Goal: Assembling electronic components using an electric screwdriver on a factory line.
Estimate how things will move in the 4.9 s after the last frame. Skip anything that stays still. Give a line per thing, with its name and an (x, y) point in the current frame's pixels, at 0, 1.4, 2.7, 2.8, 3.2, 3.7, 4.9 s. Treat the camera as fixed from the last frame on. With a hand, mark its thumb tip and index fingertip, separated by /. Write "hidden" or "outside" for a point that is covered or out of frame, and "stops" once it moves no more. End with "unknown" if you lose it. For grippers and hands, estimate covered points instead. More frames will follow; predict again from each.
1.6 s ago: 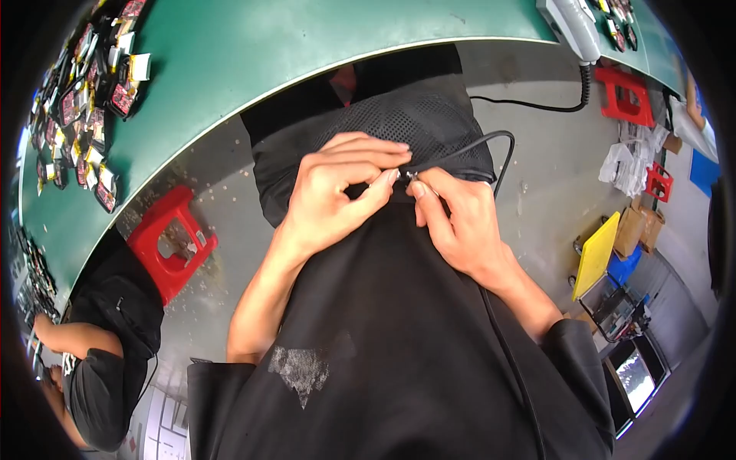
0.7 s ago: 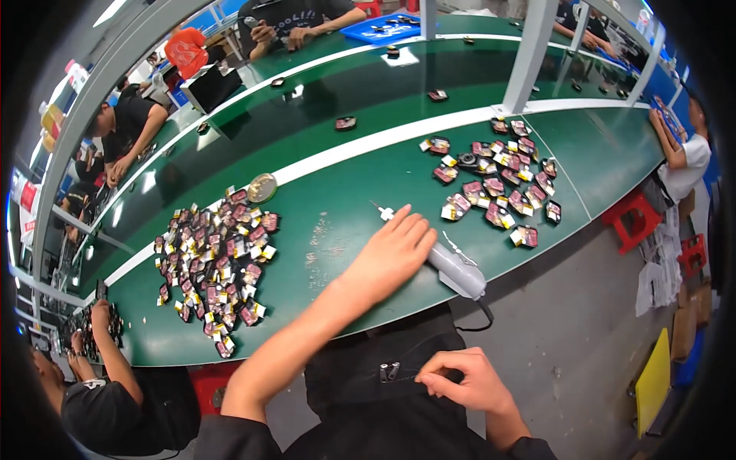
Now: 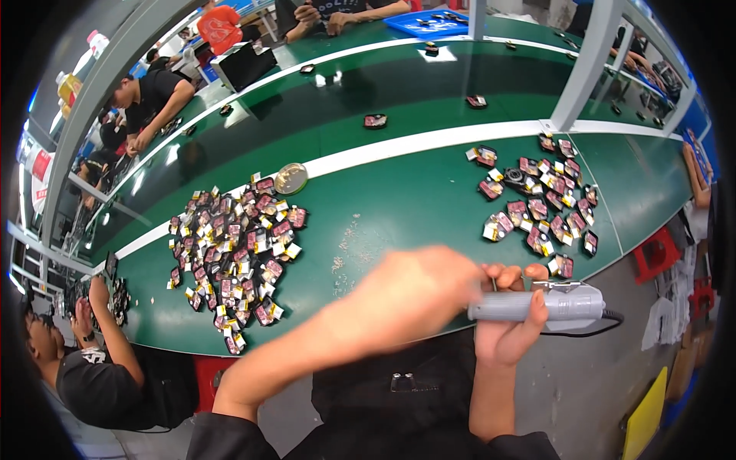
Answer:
grey electric screwdriver: (531, 306) (505, 347) (548, 308) (549, 307) (549, 306) (544, 300) (515, 290)
black module with red circuit board: (375, 120) (455, 284) (450, 306) (449, 305) (447, 305) (448, 307) hidden
left hand: (465, 296)/(477, 274) (433, 294)/(448, 276) (427, 337)/(444, 313) (427, 336)/(444, 312) (429, 336)/(445, 311) (435, 336)/(447, 314) (329, 269)/(333, 254)
right hand: (543, 295)/(530, 268) (504, 340)/(504, 328) (550, 282)/(540, 280) (551, 282)/(541, 280) (549, 281)/(539, 278) (527, 274)/(517, 284) (519, 266)/(511, 269)

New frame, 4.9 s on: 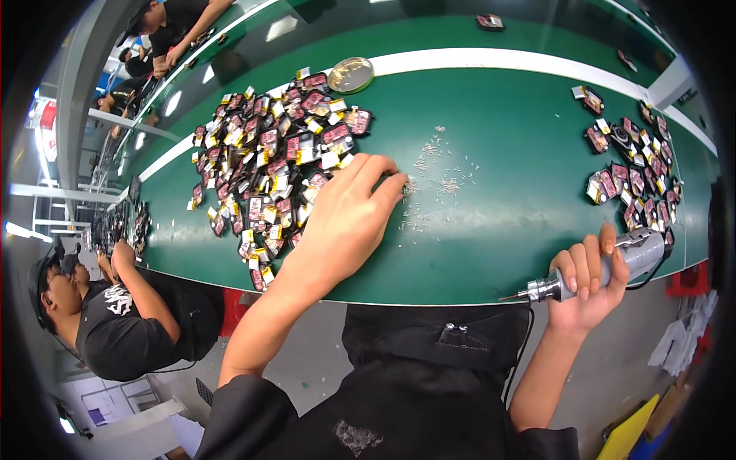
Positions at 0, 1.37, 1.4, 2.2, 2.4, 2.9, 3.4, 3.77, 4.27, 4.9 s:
grey electric screwdriver: (598, 269) (586, 299) (585, 300) (574, 301) (576, 298) (594, 269) (596, 262) (599, 264) (589, 301) (563, 320)
black module with red circuit board: (490, 22) (490, 22) (490, 22) (490, 22) (490, 22) (490, 22) (419, 29) (433, 38) (519, 248) (500, 273)
tiny silver screw: hidden hidden hidden (463, 299) (477, 295) hidden hidden hidden hidden hidden
left hand: (393, 198)/(402, 179) (449, 272)/(448, 275) (450, 274)/(449, 276) (459, 289)/(460, 304) (465, 286)/(461, 293) (392, 149)/(398, 145) (422, 34)/(409, 24) (424, 44)/(435, 34) (494, 246)/(521, 233) (482, 278)/(500, 270)
right hand: (620, 249)/(612, 250) (637, 279)/(630, 270) (637, 279)/(630, 269) (629, 282)/(618, 272) (622, 280)/(613, 271) (613, 247)/(605, 246) (594, 243)/(585, 242) (595, 243)/(587, 247) (589, 284)/(580, 284) (564, 305)/(558, 303)

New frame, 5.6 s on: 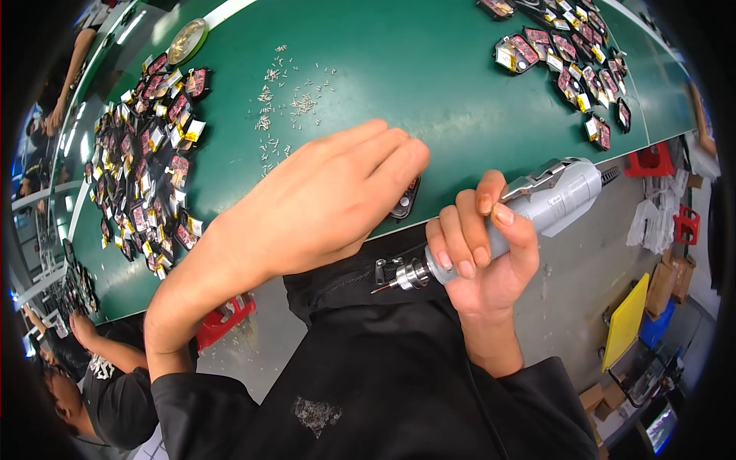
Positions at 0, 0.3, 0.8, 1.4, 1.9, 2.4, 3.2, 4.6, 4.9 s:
grey electric screwdriver: (506, 225) (496, 235) (498, 228) (555, 168) (521, 170) (547, 141) (530, 141) (527, 194) (510, 197)
black module with red circuit board: (404, 199) (413, 185) (421, 185) (416, 191) (415, 190) (407, 182) hidden hidden hidden
tiny silver screw: hidden hidden hidden hidden hidden hidden hidden (353, 232) (343, 246)
left hand: (389, 196)/(404, 177) (390, 197)/(406, 171) (388, 207)/(411, 180) (375, 226)/(401, 182) (379, 230)/(398, 189) (387, 229)/(402, 188) (236, 129)/(233, 103) (334, 227)/(334, 224) (326, 237)/(345, 241)
right hand: (504, 206)/(491, 207) (470, 227)/(460, 224) (461, 221)/(452, 216) (639, 149)/(604, 122) (590, 142)/(568, 162) (545, 103)/(528, 130) (554, 111)/(540, 110) (603, 155)/(583, 141) (599, 147)/(574, 132)

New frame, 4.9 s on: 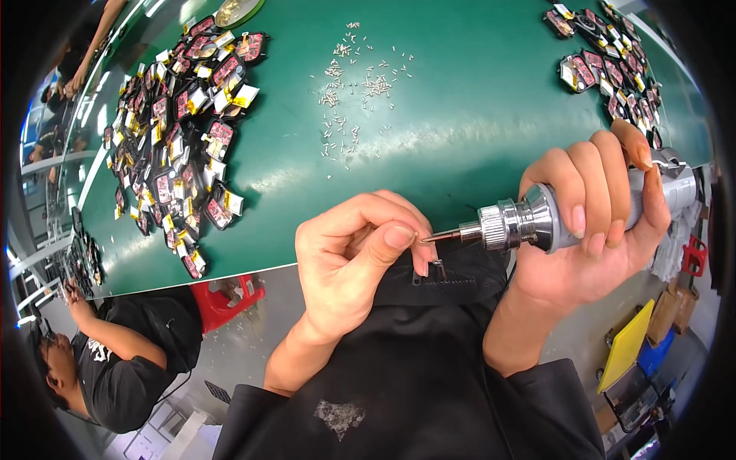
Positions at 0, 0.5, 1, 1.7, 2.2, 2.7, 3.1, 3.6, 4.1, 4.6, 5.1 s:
grey electric screwdriver: (589, 209) (594, 215) (605, 217) (598, 173) (601, 172) (603, 218) (579, 230) (646, 224) (637, 166) (631, 157) (634, 166)
black module with red circuit board: outside outside outside outside outside (514, 161) (525, 168) (521, 180) (519, 176) (517, 176) (509, 175)
tiny silver screw: (419, 239) (428, 244) (467, 227) hidden hidden (472, 241) (486, 223) (504, 199) (522, 171) hidden hidden
left hand: (404, 228)/(419, 234) (422, 234)/(423, 246) (444, 219)/(442, 228) outside outside (464, 171)/(487, 145) (474, 196)/(497, 168) (462, 217)/(486, 176) (465, 212)/(481, 179) (465, 214)/(485, 180) (468, 208)/(486, 175)
right hand: (661, 178)/(645, 161) (658, 186)/(647, 172) (656, 192)/(647, 180) (612, 152)/(598, 146) (606, 146)/(597, 139) (638, 195)/(631, 187) (586, 200)/(571, 193) (690, 209)/(671, 201) (675, 141)/(653, 131) (669, 128)/(644, 119) (657, 139)/(633, 145)

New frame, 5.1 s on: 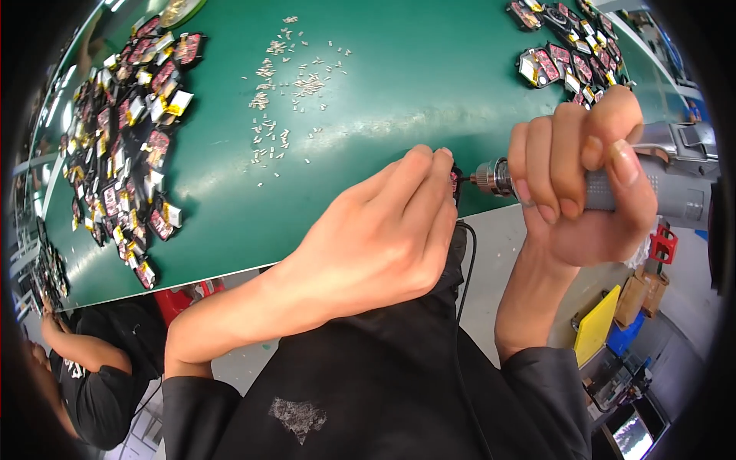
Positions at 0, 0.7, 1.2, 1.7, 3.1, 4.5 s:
grey electric screwdriver: (604, 184) (576, 166) (569, 176) (588, 199) (560, 174) (540, 236)
black module with red circuit board: outside outside outside outside outside (453, 105)
left hand: (413, 213)/(432, 179) (113, 150)/(94, 112) (251, 88)/(248, 79) (341, 210)/(335, 211) outside (442, 103)/(458, 84)
right hand: (636, 157)/(605, 160) (586, 147)/(574, 136) (573, 157)/(560, 150) (623, 177)/(617, 169) (591, 150)/(582, 142) (522, 231)/(507, 231)

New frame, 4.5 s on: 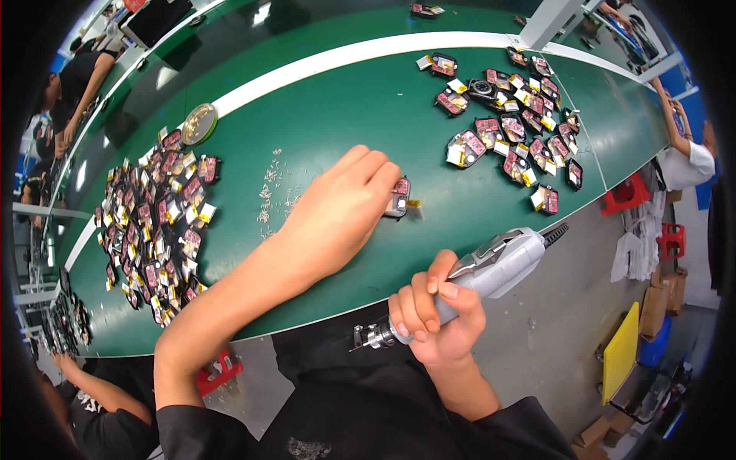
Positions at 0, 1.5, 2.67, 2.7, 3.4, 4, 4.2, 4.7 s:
grey electric screwdriver: (466, 285) (517, 230) (504, 246) (503, 246) (505, 247) (507, 248) (503, 246) (519, 246)
black module with red circuit board: (398, 198) (407, 266) stops
left hand: (385, 201)/(392, 184) (379, 286)/(398, 258) (388, 283)/(400, 258) (388, 283)/(400, 258) (384, 285)/(406, 256) unknown
right hand: (448, 285)/(437, 288) (543, 201)/(520, 202) (540, 215)/(521, 217) (538, 215)/(519, 217) unknown

